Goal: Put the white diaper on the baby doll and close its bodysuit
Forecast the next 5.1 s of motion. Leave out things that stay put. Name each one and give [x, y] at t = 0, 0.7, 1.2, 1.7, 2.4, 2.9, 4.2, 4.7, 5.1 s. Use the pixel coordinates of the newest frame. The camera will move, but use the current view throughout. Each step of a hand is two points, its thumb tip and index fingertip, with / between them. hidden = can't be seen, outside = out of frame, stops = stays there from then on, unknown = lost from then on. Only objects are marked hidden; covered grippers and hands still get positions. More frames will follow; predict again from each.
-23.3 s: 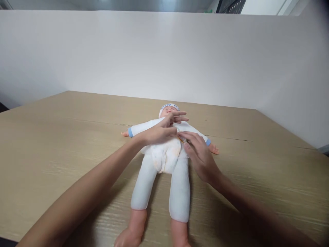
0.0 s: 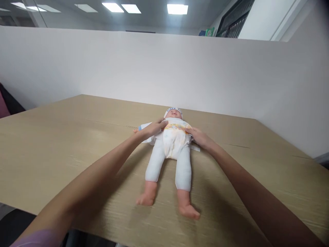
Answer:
white diaper: [174, 141] [173, 148] [173, 150] [173, 151] [172, 151] [172, 147] [171, 151] stops
left hand: [171, 122]/[166, 127] [165, 123]/[167, 124] [197, 147]/[189, 140] [193, 151]/[189, 139] [192, 150]/[195, 125] [149, 143]/[146, 141] [166, 129]/[158, 138] [163, 131]/[159, 132] [162, 128]/[159, 132]
right hand: [183, 128]/[181, 132] [198, 151]/[201, 150] [196, 155]/[203, 157] [193, 139]/[198, 147] [190, 147]/[184, 137] [186, 146]/[179, 136] [159, 136]/[168, 135] [164, 131]/[171, 136] [168, 130]/[168, 128]

